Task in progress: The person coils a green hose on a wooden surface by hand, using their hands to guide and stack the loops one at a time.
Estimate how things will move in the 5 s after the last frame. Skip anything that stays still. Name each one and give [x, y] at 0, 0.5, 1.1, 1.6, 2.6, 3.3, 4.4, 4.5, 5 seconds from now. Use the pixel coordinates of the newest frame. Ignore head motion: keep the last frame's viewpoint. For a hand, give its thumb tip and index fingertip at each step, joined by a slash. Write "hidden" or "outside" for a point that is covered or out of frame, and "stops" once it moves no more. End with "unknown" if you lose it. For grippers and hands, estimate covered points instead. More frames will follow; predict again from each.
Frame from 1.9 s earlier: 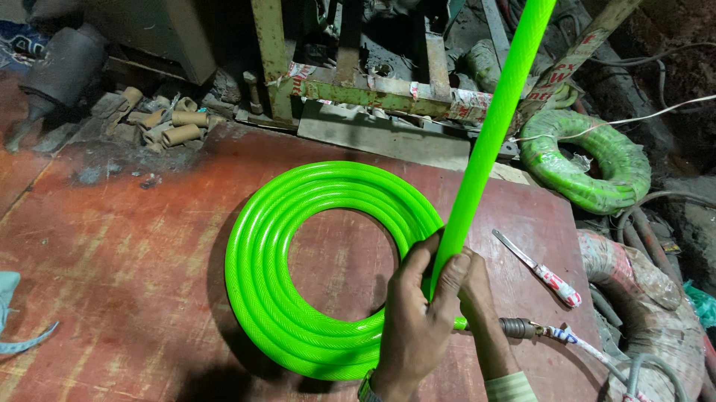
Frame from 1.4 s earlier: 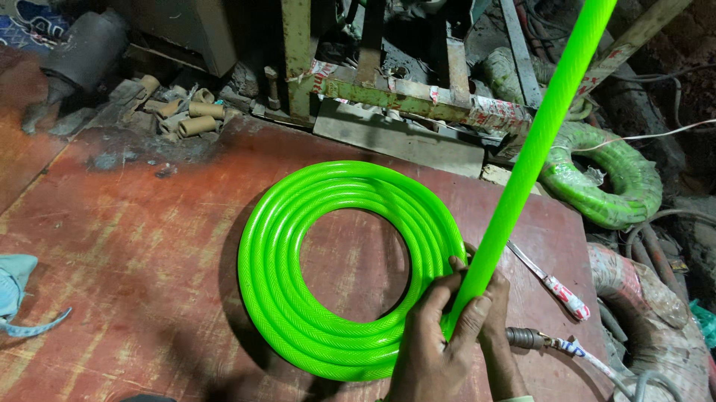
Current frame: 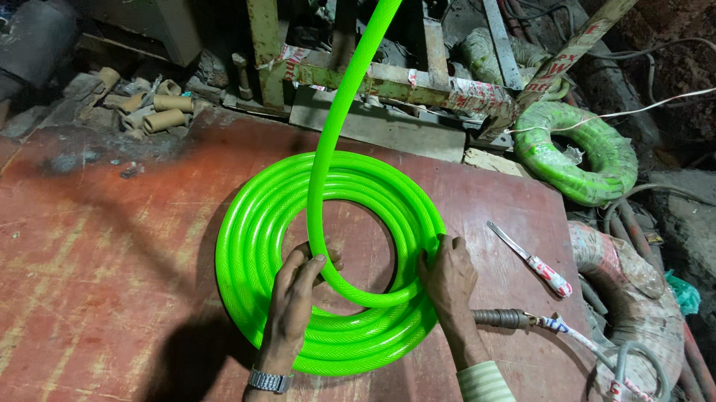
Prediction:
left hand: [321, 258]/[334, 257] [320, 262]/[327, 257] [317, 261]/[323, 266] [295, 194]/[284, 166] [267, 242]/[261, 219] [260, 249]/[253, 235] [254, 236]/[246, 216] [255, 236]/[247, 216] [256, 238]/[250, 204]
right hand: [421, 252]/[441, 240] [422, 256]/[440, 241] [341, 311]/[340, 283] [354, 328]/[339, 298] [366, 349]/[342, 323] [300, 335]/[302, 312] [274, 327]/[277, 307] [277, 325]/[278, 305] [281, 329]/[279, 305]

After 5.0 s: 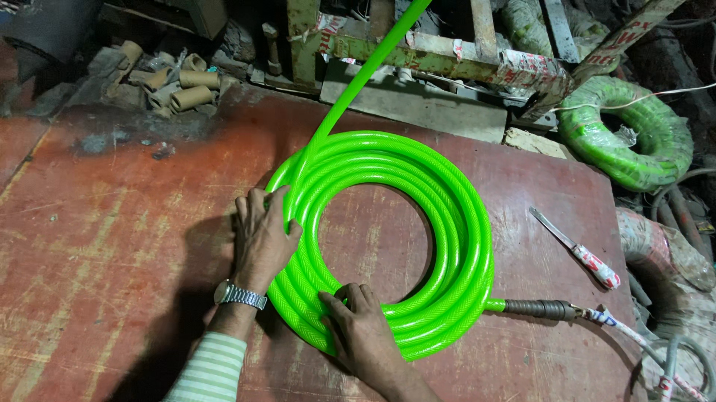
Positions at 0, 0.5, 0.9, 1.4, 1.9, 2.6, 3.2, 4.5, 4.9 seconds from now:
left hand: [293, 224]/[286, 188] [297, 224]/[302, 189] [294, 220]/[305, 188] [293, 220]/[304, 191] stops
right hand: [323, 318]/[320, 293] [440, 70]/[460, 51] outside outside [633, 56]/[624, 69] [649, 147]/[640, 144] [578, 187]/[576, 183] [533, 239]/[532, 234] [512, 245]/[511, 238]

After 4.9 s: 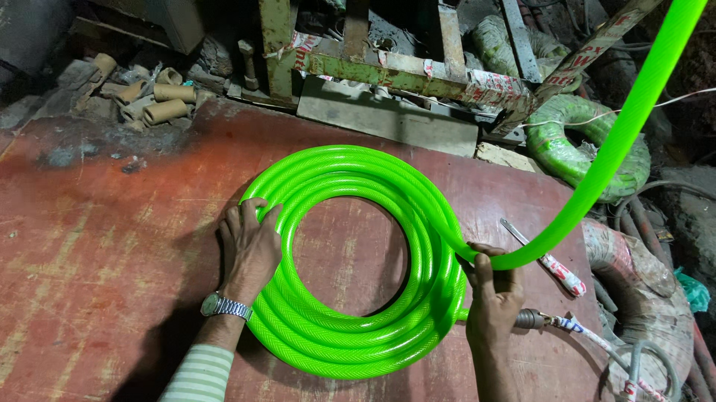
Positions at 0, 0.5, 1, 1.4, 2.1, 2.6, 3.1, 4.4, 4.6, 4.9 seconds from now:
left hand: [270, 235]/[280, 209] [269, 229]/[280, 206] [245, 215]/[261, 187] [266, 211]/[277, 190] [367, 234]/[368, 221] [340, 228]/[341, 228] [309, 201]/[306, 179] [309, 219]/[301, 199] [307, 229]/[303, 212] [305, 211]/[291, 185]
right hand: [481, 258]/[481, 250] [446, 264]/[455, 256] [436, 272]/[441, 258] [435, 290]/[432, 262] [423, 287]/[411, 264] [393, 290]/[387, 259] [395, 306]/[371, 277] [380, 328]/[371, 292] [376, 337]/[356, 299] [377, 343]/[356, 306]

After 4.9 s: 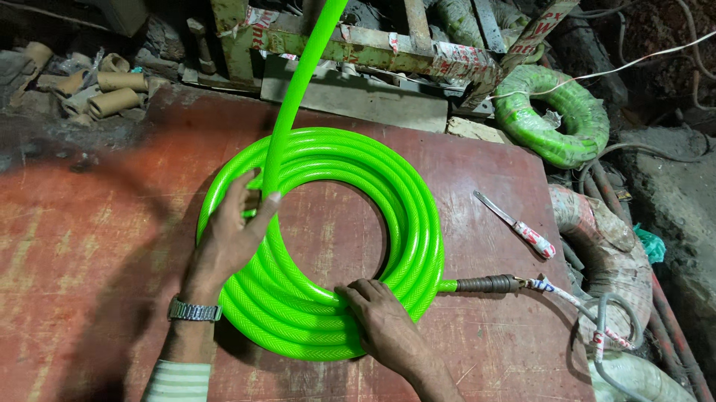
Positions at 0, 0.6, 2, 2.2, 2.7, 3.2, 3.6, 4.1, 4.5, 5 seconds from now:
bright green hose: [331, 168] [323, 169] [320, 168] [322, 167] [318, 164] [315, 163] [322, 165] stops
left hand: [275, 198]/[258, 172] [263, 211]/[252, 177] [252, 224]/[243, 190] [254, 227]/[249, 182] [254, 230]/[263, 189] [256, 225]/[263, 193] [260, 235]/[271, 200] [258, 231]/[263, 203] stops
right hand: [360, 323]/[336, 289] [355, 320]/[335, 301] [306, 314]/[300, 294] [329, 273]/[323, 264] outside [546, 65]/[517, 54] [510, 120]/[501, 113] [468, 146]/[474, 139] [452, 163]/[459, 159] [438, 186]/[447, 182]

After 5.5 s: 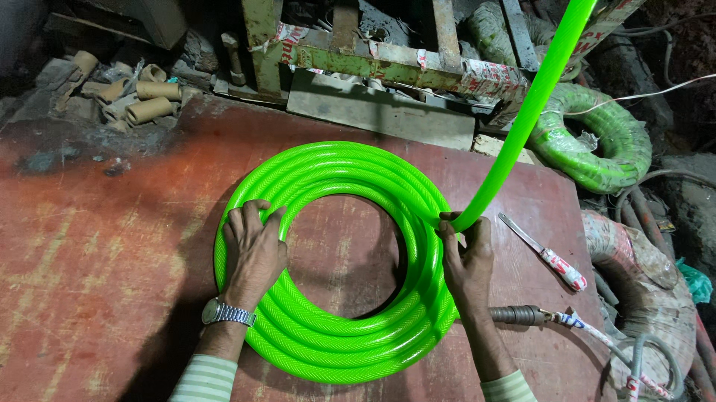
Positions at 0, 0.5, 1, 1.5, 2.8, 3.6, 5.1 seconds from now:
bright green hose: [346, 181] [347, 181] [345, 181] [347, 179] [365, 186] [354, 183] [358, 184]
left hand: [274, 246]/[283, 213] [262, 230]/[272, 199] [286, 228]/[299, 204] [394, 250]/[383, 195] [328, 190]/[331, 164] [303, 204]/[313, 185] [290, 194]/[287, 175]
right hand: [445, 223]/[456, 219] [434, 232]/[449, 228] [425, 244]/[440, 236] [418, 255]/[417, 236] [397, 288]/[398, 264] [388, 304]/[371, 272] [357, 317]/[347, 293]

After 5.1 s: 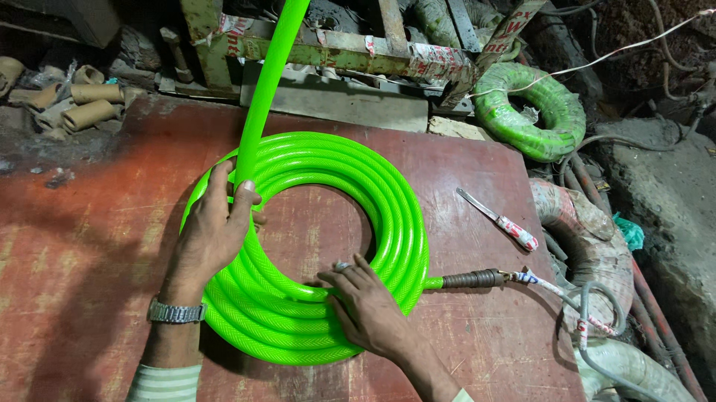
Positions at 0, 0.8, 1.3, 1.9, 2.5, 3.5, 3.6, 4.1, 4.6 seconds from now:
left hand: [249, 186]/[243, 168] [242, 203]/[233, 169] [246, 210]/[235, 175] [252, 214]/[240, 184] [257, 218]/[249, 182] [253, 219]/[265, 203] [256, 220]/[268, 204] [253, 222]/[264, 204] [252, 222]/[262, 201]
right hand: [328, 298]/[317, 278] [326, 304]/[317, 290] [306, 301]/[299, 287] [303, 308]/[297, 287] [372, 4]/outside [513, 95]/[493, 82] [497, 112]/[482, 103] [461, 154]/[467, 143] [449, 184]/[457, 173]

